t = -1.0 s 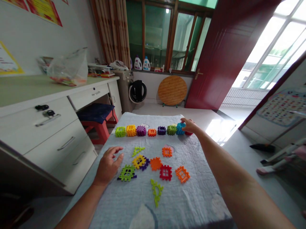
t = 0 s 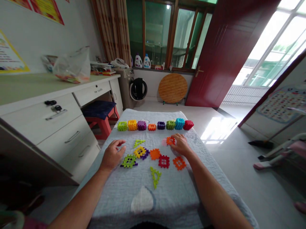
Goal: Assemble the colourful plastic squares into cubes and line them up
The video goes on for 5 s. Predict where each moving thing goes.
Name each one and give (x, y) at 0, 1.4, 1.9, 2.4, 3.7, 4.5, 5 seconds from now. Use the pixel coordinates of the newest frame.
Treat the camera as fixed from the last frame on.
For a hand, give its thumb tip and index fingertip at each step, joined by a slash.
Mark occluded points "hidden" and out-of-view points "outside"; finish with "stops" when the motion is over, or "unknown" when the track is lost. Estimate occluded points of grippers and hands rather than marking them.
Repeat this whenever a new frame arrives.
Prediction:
solid orange square: (155, 154) (159, 149) (172, 139) (172, 141) hidden hidden (172, 141)
red plastic square: (164, 162) (164, 162) (164, 162) (164, 162) (162, 150) (163, 148) (191, 120)
left hand: (125, 146)/(125, 142) (126, 147)/(126, 144) (127, 148)/(127, 145) (127, 148)/(128, 145) (127, 149)/(127, 146) (129, 150)/(130, 147) (129, 149)/(130, 147)
right hand: (172, 145)/(170, 139) (160, 156)/(157, 146) (175, 143)/(172, 135) (174, 144)/(170, 136) (166, 155)/(161, 150) (168, 154)/(160, 148) (190, 123)/(188, 117)

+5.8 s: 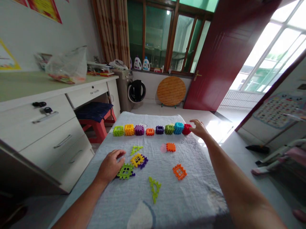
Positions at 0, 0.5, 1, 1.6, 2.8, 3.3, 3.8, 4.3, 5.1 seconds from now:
solid orange square: (171, 147) (170, 146) (172, 147) (152, 129) (150, 129) (150, 129) (150, 129) (150, 129) hidden
orange frame square: (179, 172) (179, 172) (179, 172) (179, 172) (177, 168) (166, 151) (167, 155) (157, 138) (149, 128)
right hand: (190, 128)/(189, 122) (171, 151)/(169, 142) (172, 152)/(171, 143) (151, 135)/(151, 127) (175, 176)/(173, 164) (166, 153)/(166, 142) (167, 163)/(166, 152) (158, 144)/(156, 134) (150, 133)/(149, 128)

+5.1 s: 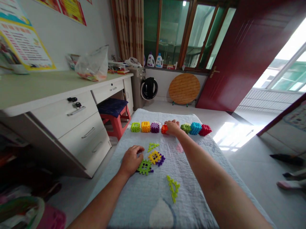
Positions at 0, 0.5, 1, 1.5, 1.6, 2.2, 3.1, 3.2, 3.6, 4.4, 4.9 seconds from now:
green plastic square: (145, 167) (145, 167) (145, 165) (175, 147) (175, 147) (178, 143) (184, 126) (184, 126) (184, 126) (186, 126) (186, 126)
dark purple square: (160, 160) (160, 160) (160, 160) (160, 160) (160, 160) (160, 160) (160, 160) (160, 160) (160, 160) (163, 155) (175, 151)
left hand: (141, 154)/(145, 151) (137, 149)/(139, 146) (137, 149)/(139, 146) (139, 150)/(141, 147) stops
right hand: (166, 131)/(165, 126) (163, 159)/(159, 152) (146, 176)/(145, 168) (175, 143)/(177, 146) (178, 144)/(180, 141) (180, 148)/(176, 138) (189, 130)/(183, 123) (189, 129)/(183, 122) (187, 130)/(181, 123) (164, 162)/(161, 150) (180, 155)/(173, 147)

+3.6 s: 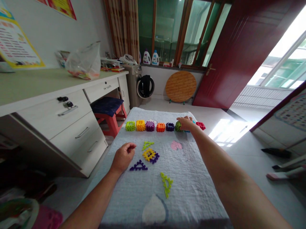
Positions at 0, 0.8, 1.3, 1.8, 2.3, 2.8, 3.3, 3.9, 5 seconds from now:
dark purple square: (154, 157) (158, 153) (169, 148) (162, 149) (169, 132) (170, 124) stops
yellow plastic square: (150, 155) (150, 155) (150, 155) (150, 155) (150, 155) (150, 155) (150, 153) (152, 153) (150, 144)
left hand: (135, 149)/(136, 147) (134, 149)/(136, 147) (134, 150)/(136, 147) (134, 150)/(136, 147) (135, 150)/(136, 147) (134, 150)/(137, 147) (134, 150)/(137, 147) (152, 160)/(154, 146) (150, 148)/(152, 140)
right hand: (182, 128)/(176, 121) (158, 159)/(156, 148) (174, 152)/(167, 145) (166, 152)/(163, 140) (170, 139)/(167, 130) (172, 127)/(170, 122) (151, 159)/(152, 151) (167, 149)/(165, 145) (168, 148)/(166, 146)

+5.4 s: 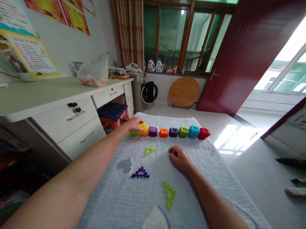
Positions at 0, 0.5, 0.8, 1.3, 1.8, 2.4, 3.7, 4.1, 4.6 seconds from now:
lime green triangle: (150, 151) (150, 151) (150, 151) (153, 151) (161, 153) (159, 156) stops
lime green triangle: (169, 193) (169, 193) (169, 193) (169, 193) (169, 193) (163, 183) (160, 156) stops
left hand: (141, 129)/(143, 125) (143, 129)/(146, 121) (147, 146)/(150, 141) (152, 150)/(153, 148) (164, 168)/(162, 163) (160, 187)/(165, 180) (156, 159)/(159, 151) (154, 162)/(159, 151) (156, 162)/(160, 153)
right hand: (172, 155)/(169, 153) (171, 155)/(169, 153) (172, 155)/(169, 153) (170, 158)/(167, 155) (169, 158)/(164, 148) (166, 157)/(164, 157) (166, 161)/(164, 154) (165, 156)/(164, 156) (165, 156)/(164, 155)

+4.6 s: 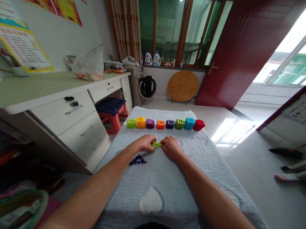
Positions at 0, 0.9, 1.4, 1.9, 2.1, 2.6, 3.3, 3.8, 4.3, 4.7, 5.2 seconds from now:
lime green triangle: (157, 146) (151, 142) (129, 119) stops
lime green triangle: (155, 145) (150, 142) (129, 118) (131, 120) stops
dark purple triangle: (138, 160) (138, 160) (138, 160) (138, 160) (138, 160) (138, 160) (138, 160) (146, 151) (152, 149) (154, 147) (170, 122)
left hand: (152, 151)/(156, 143) (145, 145)/(144, 146) (125, 123)/(123, 124) (128, 124)/(126, 123) (128, 124)/(126, 123) (129, 123)/(126, 122) (135, 164)/(137, 154) (143, 152)/(144, 152) (139, 144)/(144, 143) stops
right hand: (161, 146)/(160, 145) (165, 146)/(163, 142) (165, 147)/(163, 143) (166, 147)/(164, 144) (166, 147)/(164, 144) (166, 147)/(164, 144) (166, 147)/(164, 144) (166, 146)/(163, 144) (159, 150)/(157, 147) (162, 146)/(160, 146) (175, 126)/(174, 127)

